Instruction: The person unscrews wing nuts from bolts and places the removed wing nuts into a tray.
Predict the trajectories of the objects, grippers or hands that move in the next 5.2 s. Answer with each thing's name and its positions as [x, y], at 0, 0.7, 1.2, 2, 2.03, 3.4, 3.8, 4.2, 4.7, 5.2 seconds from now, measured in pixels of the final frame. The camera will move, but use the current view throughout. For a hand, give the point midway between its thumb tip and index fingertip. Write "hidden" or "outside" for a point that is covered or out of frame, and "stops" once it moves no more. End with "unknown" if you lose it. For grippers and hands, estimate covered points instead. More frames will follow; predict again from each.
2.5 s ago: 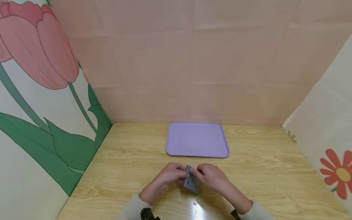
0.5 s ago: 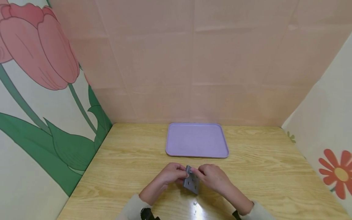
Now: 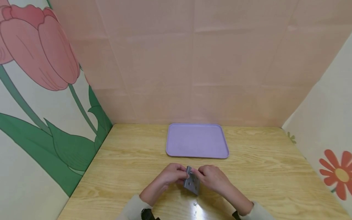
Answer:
right hand: [204, 175] [203, 174] [200, 176] [200, 174] [200, 174] [203, 173] [203, 173] [200, 174] [200, 173] [203, 168]

